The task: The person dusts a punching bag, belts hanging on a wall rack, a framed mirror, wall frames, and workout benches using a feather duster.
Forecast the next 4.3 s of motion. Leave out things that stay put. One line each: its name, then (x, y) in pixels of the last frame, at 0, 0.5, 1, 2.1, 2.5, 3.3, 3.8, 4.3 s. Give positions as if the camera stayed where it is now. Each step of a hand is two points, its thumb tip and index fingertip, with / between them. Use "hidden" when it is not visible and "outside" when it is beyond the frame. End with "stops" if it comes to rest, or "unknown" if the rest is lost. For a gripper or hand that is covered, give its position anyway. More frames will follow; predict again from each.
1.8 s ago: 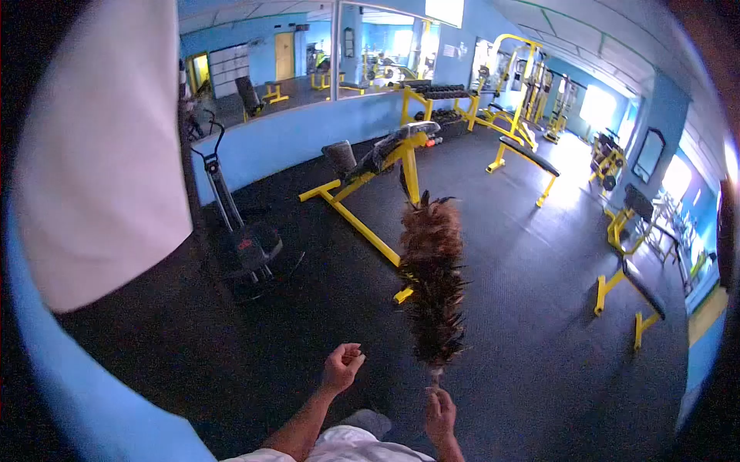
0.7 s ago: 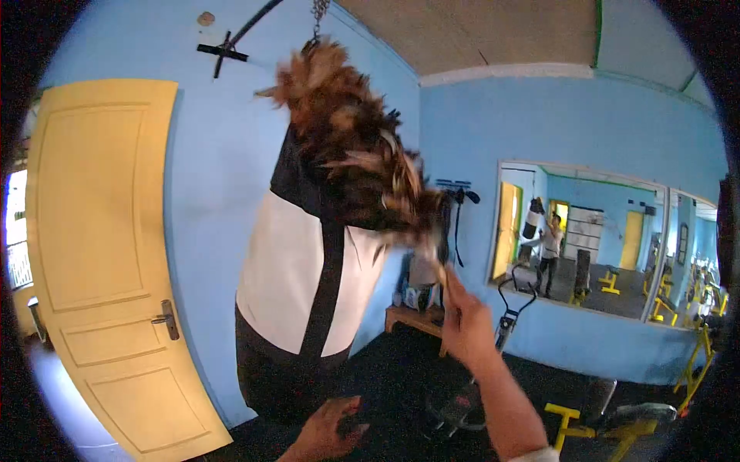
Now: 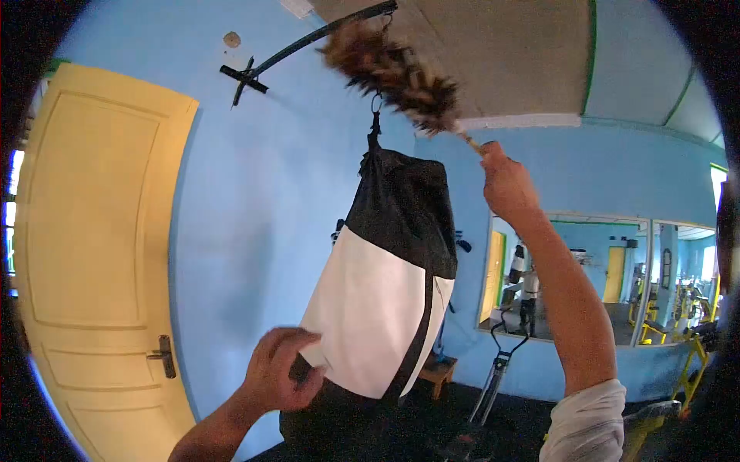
brown feather duster: (395, 79) (383, 47) (402, 23) (465, 161) (486, 184) (441, 407) (441, 260) (402, 247)
left hand: (321, 368)/(315, 338) (377, 278)/(375, 235) (367, 280)/(368, 237) (370, 295)/(373, 255) (358, 301)/(356, 263) (341, 329)/(336, 285) (326, 400)/(290, 341) (336, 398)/(296, 341)
right hand: (489, 166)/(490, 158) (474, 77)/(471, 73) (465, 71)/(463, 63) (559, 199)/(555, 194) (552, 320)/(554, 306) outside/(453, 461) (454, 406)/(458, 392) (473, 396)/(476, 367)

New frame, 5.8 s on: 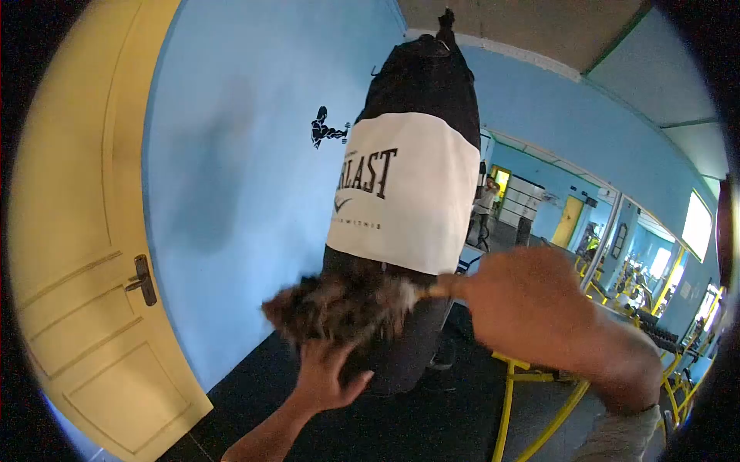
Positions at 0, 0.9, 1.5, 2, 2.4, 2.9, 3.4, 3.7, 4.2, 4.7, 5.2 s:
brown feather duster: (353, 304) (295, 103) (354, 348) (312, 161) (257, 132) (245, 212) (347, 421) (405, 417) (426, 343) (384, 223) (331, 193)
black and white Everlast punching bag: (402, 214) (347, 199) (324, 204) (323, 224) (326, 220) (325, 217) (339, 229) (339, 229) (328, 228) (288, 220) (269, 237)
left hand: (366, 377)/(352, 337) (351, 366)/(359, 334) (306, 382)/(302, 348) (308, 400)/(312, 371) (309, 382)/(309, 348) (316, 385)/(318, 354) (280, 374)/(275, 358) (318, 405)/(321, 392) (314, 385)/(338, 372) (287, 382)/(304, 367) (330, 401)/(315, 378)
right hand: (481, 312)/(485, 304) (366, 152)/(374, 124) (492, 374)/(481, 358) (457, 324)/(427, 262) (369, 203)/(326, 140) (280, 278)/(284, 247) (387, 453)/(399, 451) outside (437, 422)/(438, 419) (416, 296)/(410, 294) (382, 306)/(371, 307)

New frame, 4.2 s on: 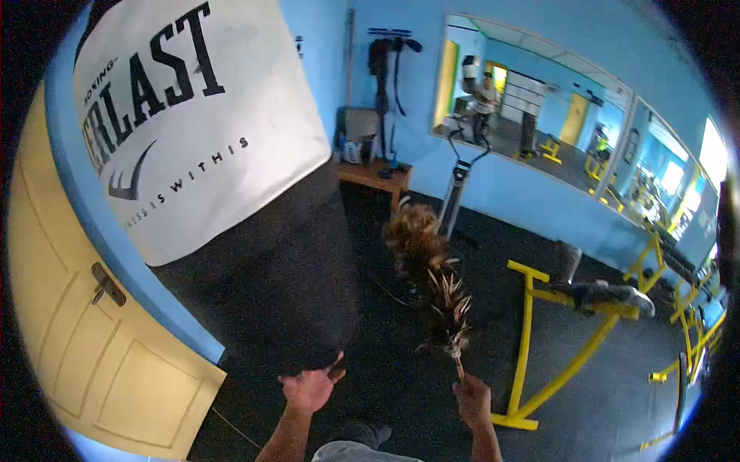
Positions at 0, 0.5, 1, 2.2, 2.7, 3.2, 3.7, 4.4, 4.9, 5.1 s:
brown feather duster: (434, 280) (352, 124) (252, 98) (360, 212) (351, 186) (369, 155) (372, 108) (395, 65) (393, 39) (384, 42)
black and white Everlast punching bag: (208, 150) (196, 155) (147, 195) (147, 257) hidden hidden hidden hidden hidden hidden
left hand: (282, 373)/(312, 348) (254, 369)/(276, 340) (296, 404)/(281, 364) (328, 314)/(338, 303) (303, 222)/(312, 225) (329, 198)/(332, 204) (334, 152)/(336, 156) (366, 95)/(365, 94) (380, 63)/(378, 54) (382, 63)/(381, 52)
right hand: (454, 387)/(456, 381) (410, 219)/(402, 216) (356, 248)/(339, 250) (391, 252)/(388, 253) (369, 213)/(371, 216) (370, 185)/(373, 189) (379, 130)/(377, 135) (399, 90)/(399, 89) (398, 61)/(400, 55) (394, 60)/(395, 55)

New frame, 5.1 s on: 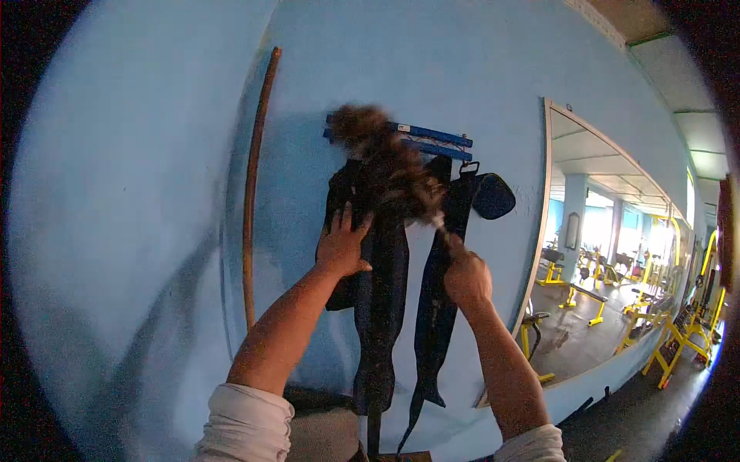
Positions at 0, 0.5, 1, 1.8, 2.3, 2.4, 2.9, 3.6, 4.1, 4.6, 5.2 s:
brown feather duster: (393, 171) (432, 178) (485, 193) (462, 352) (504, 261) (506, 241) (457, 303) (442, 431) outside outside outside
black and blue weightlifting belt: (437, 298) (437, 298) (437, 298) (442, 281) (431, 290) (429, 283) (409, 328) (444, 305) (453, 318) (456, 316) (452, 298)
left hand: (368, 268)/(366, 216) (380, 264)/(375, 217) (379, 262)/(374, 217) (441, 361)/(430, 323) (452, 351)/(423, 316) (447, 349)/(425, 314) (411, 354)/(405, 341) (435, 402)/(426, 388) (443, 430)/(431, 412) (438, 433)/(422, 420) outside
right hand: (451, 269)/(447, 240) (484, 280)/(481, 258) (522, 300)/(527, 272) (530, 415)/(525, 394) (539, 343)/(535, 332) (529, 329)/(524, 313) (487, 402)/(486, 386) outside outside outside outside

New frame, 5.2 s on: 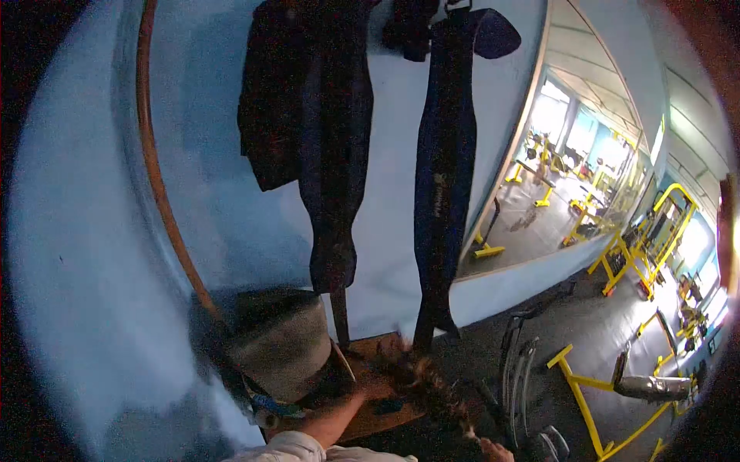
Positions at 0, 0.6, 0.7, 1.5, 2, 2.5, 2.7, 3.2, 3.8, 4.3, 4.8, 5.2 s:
brown feather duster: (425, 387) (416, 190) (387, 181) (445, 17) (381, 5) outside (297, 13) (287, 77) (333, 198) (303, 198) (343, 81) (317, 147)
black weightlifting belt: (338, 144) (330, 181) (331, 184) (383, 160) (367, 155) (353, 152) (351, 160) (372, 140) stops
black bag with red stitching: (272, 98) (272, 98) (272, 98) (272, 98) (272, 98) (272, 98) (272, 98) (272, 98) (286, 78) (245, 83) (215, 85) (205, 98)
left hand: (399, 387)/(401, 381) (324, 247)/(300, 232) (327, 248)/(318, 234) (377, 288)/(364, 263) (370, 289)/(351, 262) (361, 291)/(337, 259) (359, 290)/(336, 259) (315, 286)/(291, 261) (281, 173)/(282, 174) (194, 175)/(211, 178) (179, 172)/(189, 174) (172, 179)/(176, 186)
right hand: (481, 456)/(479, 444) (485, 346)/(484, 324) (475, 322)/(471, 299) (534, 161)/(527, 132) (492, 134)/(479, 108) (498, 102)/(475, 73) (477, 110)/(449, 79) (442, 197)/(422, 169) (437, 319)/(421, 294) (429, 330)/(419, 303) (368, 246)/(360, 232) (396, 320)/(384, 291)

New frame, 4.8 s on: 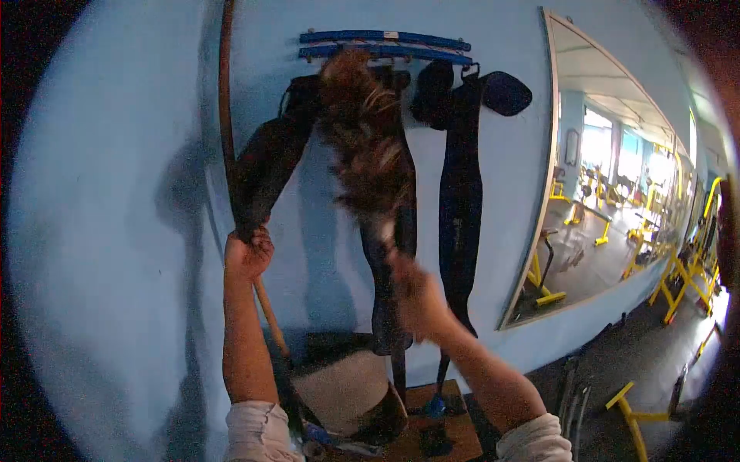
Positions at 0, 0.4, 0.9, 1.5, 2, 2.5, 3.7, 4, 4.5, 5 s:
brown feather duster: (368, 150) (354, 203) (354, 259) (412, 292) (383, 357) (355, 326) (423, 402) (487, 422) (578, 459) hidden
black bag with red stitching: (274, 156) (267, 165) (283, 158) (298, 165) (318, 174) (324, 176) (323, 180) hidden hidden hidden
left hand: (248, 221)/(256, 223) (242, 226)/(246, 232) (258, 228)/(265, 231) (247, 223)/(261, 225) (277, 229)/(283, 234) (295, 244)/(288, 247) (431, 447)/(436, 444) outside outside unknown
right hand: (397, 280)/(392, 270) (421, 345)/(412, 320) (463, 340)/(437, 314) (527, 375)/(513, 344) (491, 407)/(478, 386) (444, 410)/(441, 385) outside outside unknown

